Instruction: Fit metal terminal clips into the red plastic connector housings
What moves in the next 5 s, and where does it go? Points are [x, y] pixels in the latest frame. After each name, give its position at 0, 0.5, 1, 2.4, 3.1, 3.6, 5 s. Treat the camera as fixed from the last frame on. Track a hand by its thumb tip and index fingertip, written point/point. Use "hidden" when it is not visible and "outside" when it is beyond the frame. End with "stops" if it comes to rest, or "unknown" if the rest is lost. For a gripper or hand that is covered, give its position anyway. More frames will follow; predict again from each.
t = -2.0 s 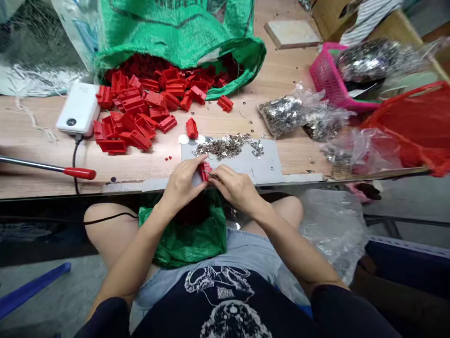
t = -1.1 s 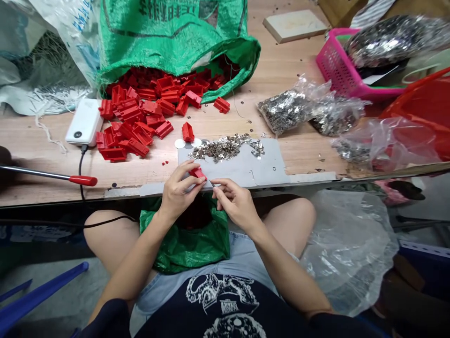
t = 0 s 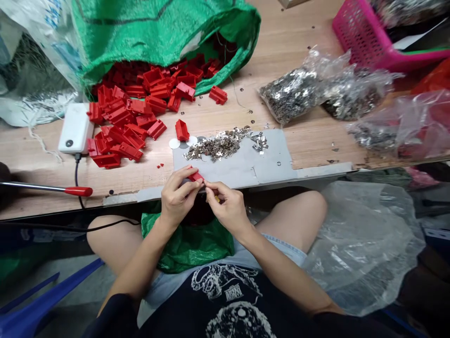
red plastic connector housing: [182, 131] [182, 131] [182, 131] [181, 131] [193, 176] [194, 176] [196, 181]
small yellow-handled screwdriver: [217, 195] [214, 193] [215, 195] hidden [270, 163] [262, 155] [201, 172]
left hand: [200, 185]/[201, 187] [199, 186]/[199, 185] [199, 186]/[199, 185] [211, 237]/[215, 226] [196, 192]/[188, 167] [196, 186]/[188, 166] [196, 191]/[183, 166]
right hand: [206, 190]/[201, 186] [206, 193]/[202, 189] [205, 194]/[200, 192] [179, 141]/[183, 145] [262, 161]/[257, 158] [249, 153]/[247, 159] [191, 174]/[185, 174]

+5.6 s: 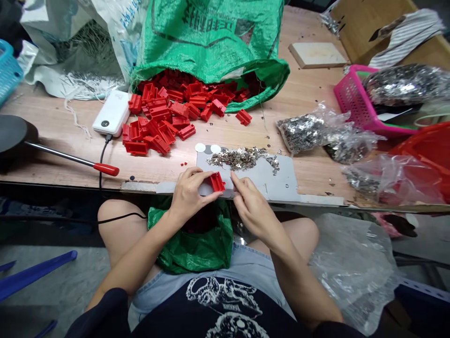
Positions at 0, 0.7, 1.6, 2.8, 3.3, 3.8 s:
small yellow-handled screwdriver: [229, 181] [231, 190] [226, 188] [257, 178] [262, 174] [263, 177]
left hand: [220, 191]/[214, 172] [217, 186]/[214, 179] [217, 185]/[215, 178] [216, 187]/[211, 170] [216, 189]/[216, 169] [215, 190]/[223, 175]
right hand: [234, 192]/[227, 171] [224, 183]/[215, 175] [220, 183]/[212, 179] [247, 173]/[245, 173] [250, 172]/[250, 174] [251, 174]/[248, 170]

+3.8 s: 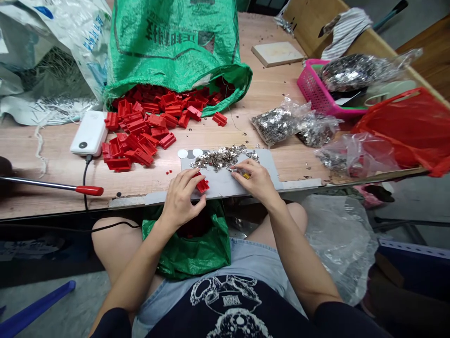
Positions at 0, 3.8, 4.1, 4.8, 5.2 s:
red plastic connector housing: [202, 186] [194, 194] [194, 191] [191, 191] [193, 196]
small yellow-handled screwdriver: [245, 174] [249, 178] [251, 176] [250, 175] [254, 181]
left hand: [203, 194]/[207, 178] [203, 202]/[193, 181] [199, 198]/[192, 178] [196, 197]/[190, 178] [198, 202]/[190, 183]
right hand: [234, 173]/[231, 169] [238, 181]/[238, 176] [241, 175]/[241, 176] [244, 175]/[243, 178] [246, 180]/[243, 180]

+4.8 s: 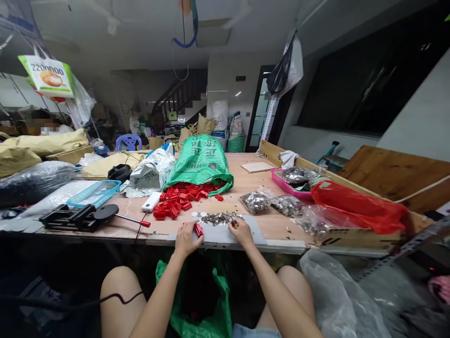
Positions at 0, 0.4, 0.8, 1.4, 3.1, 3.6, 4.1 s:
red plastic connector housing: [198, 230] [199, 233] [204, 240] [200, 236] stops
small yellow-handled screwdriver: [235, 224] [237, 228] [239, 230] [242, 232] hidden hidden [238, 229]
left hand: [200, 235]/[198, 221] [201, 238]/[198, 224] [209, 245]/[202, 231] [204, 241]/[200, 229] [203, 237]/[200, 222] stops

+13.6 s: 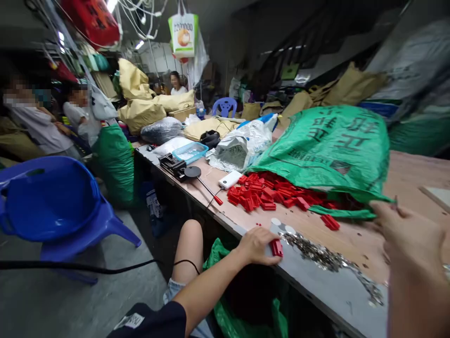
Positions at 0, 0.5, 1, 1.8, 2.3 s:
red plastic connector housing: [277, 248] [277, 249] [287, 240] stops
small yellow-handled screwdriver: [396, 207] [346, 279] [309, 260] [299, 255] [316, 266]
left hand: [284, 263]/[281, 242] [283, 261]/[282, 237] [287, 249]/[289, 229] [287, 249]/[290, 230] [290, 250]/[292, 247]
right hand: [358, 206]/[365, 216] [323, 259]/[327, 265] [296, 251]/[296, 253] [292, 251]/[286, 249] [313, 262]/[309, 255]

